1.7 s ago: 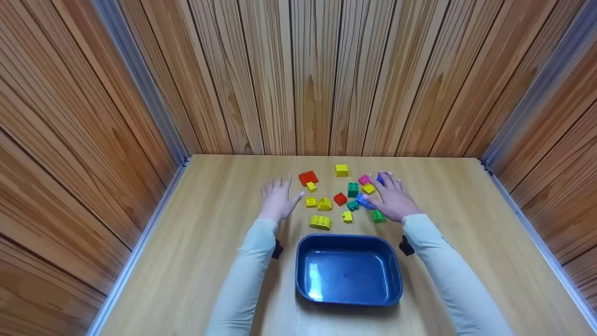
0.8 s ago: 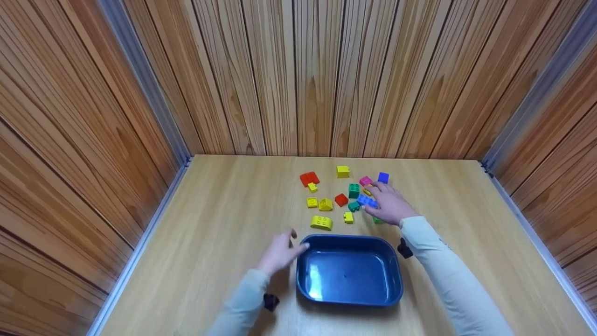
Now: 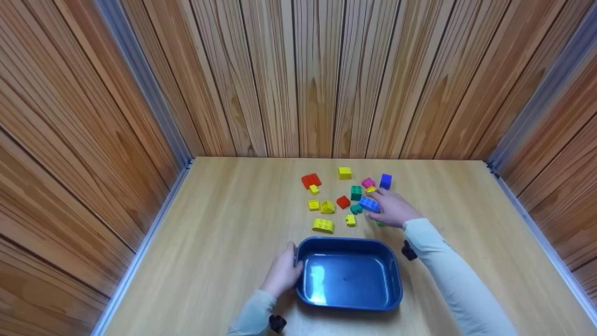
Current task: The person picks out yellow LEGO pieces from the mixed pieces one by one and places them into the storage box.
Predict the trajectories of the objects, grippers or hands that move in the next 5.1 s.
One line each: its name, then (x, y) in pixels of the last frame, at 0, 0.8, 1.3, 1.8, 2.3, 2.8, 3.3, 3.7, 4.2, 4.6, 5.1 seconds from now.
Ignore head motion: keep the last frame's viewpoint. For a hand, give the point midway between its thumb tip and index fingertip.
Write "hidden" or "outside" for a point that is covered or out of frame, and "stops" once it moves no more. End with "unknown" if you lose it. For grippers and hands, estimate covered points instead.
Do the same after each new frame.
small narrow yellow LEGO brick: (351, 220) (351, 220) (349, 219) (351, 219) (355, 222) (364, 212) (371, 202) (366, 209) (338, 235) (316, 265) (317, 278)
right hand: (370, 205) (354, 218) (350, 222) (351, 225) (355, 226) (363, 216) (371, 206) (366, 213) (337, 238) (315, 269) (315, 283)

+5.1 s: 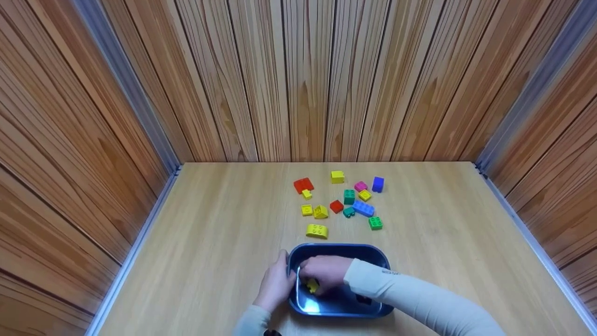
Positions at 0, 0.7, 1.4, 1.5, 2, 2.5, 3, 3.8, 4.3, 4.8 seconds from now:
right hand: (310, 291) (310, 291) (319, 261) (321, 250) (336, 201) (341, 186) (342, 171) (340, 177) stops

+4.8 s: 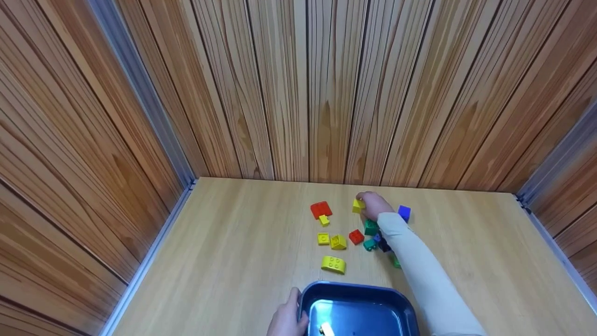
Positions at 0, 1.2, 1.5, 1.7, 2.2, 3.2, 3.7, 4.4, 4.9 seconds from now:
large tall yellow LEGO block: (359, 205) (405, 195) (406, 210) (407, 216) (404, 242) (359, 325) outside outside outside
right hand: (364, 206) (407, 197) (410, 212) (412, 218) (408, 244) (361, 327) outside outside outside

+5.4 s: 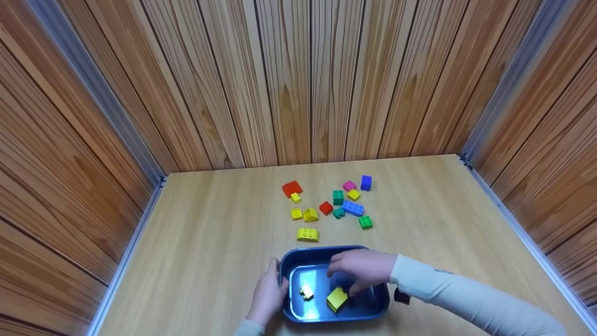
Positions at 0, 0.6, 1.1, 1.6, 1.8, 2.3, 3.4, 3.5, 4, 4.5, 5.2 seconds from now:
square yellow LEGO brick: (354, 194) (354, 194) (354, 194) (354, 194) (354, 194) (353, 193) (353, 193) (354, 192) (359, 189) (363, 190) (366, 194)
right hand: (341, 286) (346, 237) (355, 207) (356, 191) (356, 188) (354, 194) (355, 197) (356, 196) (359, 193) (363, 194) (364, 199)

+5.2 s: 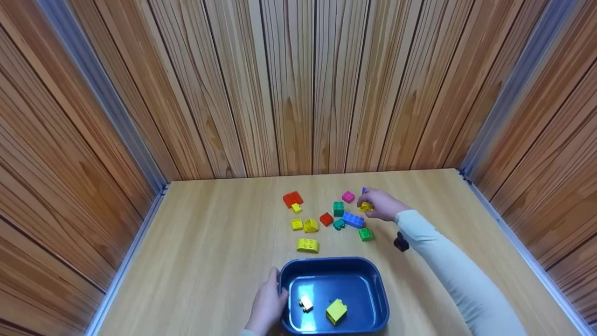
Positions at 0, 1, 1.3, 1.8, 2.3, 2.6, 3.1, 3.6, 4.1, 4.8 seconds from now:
square yellow LEGO brick: (367, 206) (331, 238) (322, 253) (312, 283) (315, 291) stops
right hand: (365, 211) (331, 245) (320, 260) (312, 292) (313, 297) (312, 297) (315, 295) (318, 269) (317, 228) (308, 206)

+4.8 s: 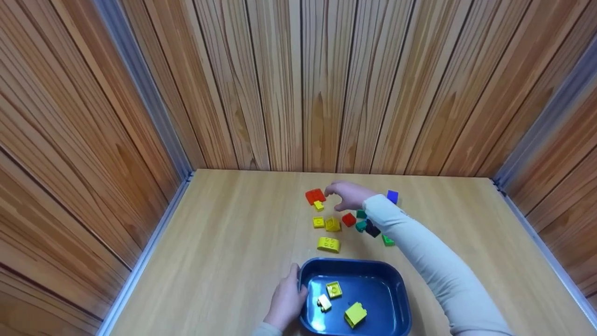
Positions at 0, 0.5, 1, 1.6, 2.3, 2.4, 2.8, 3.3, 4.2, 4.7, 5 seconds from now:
small yellow LEGO brick: (319, 205) (319, 205) (319, 205) (318, 206) (319, 209) (320, 209) (330, 201) (343, 197) (349, 232) (349, 264) (346, 284)
right hand: (332, 205) (325, 202) (323, 203) (320, 210) (320, 211) (322, 211) (332, 204) (344, 200) (350, 235) (348, 268) (346, 289)

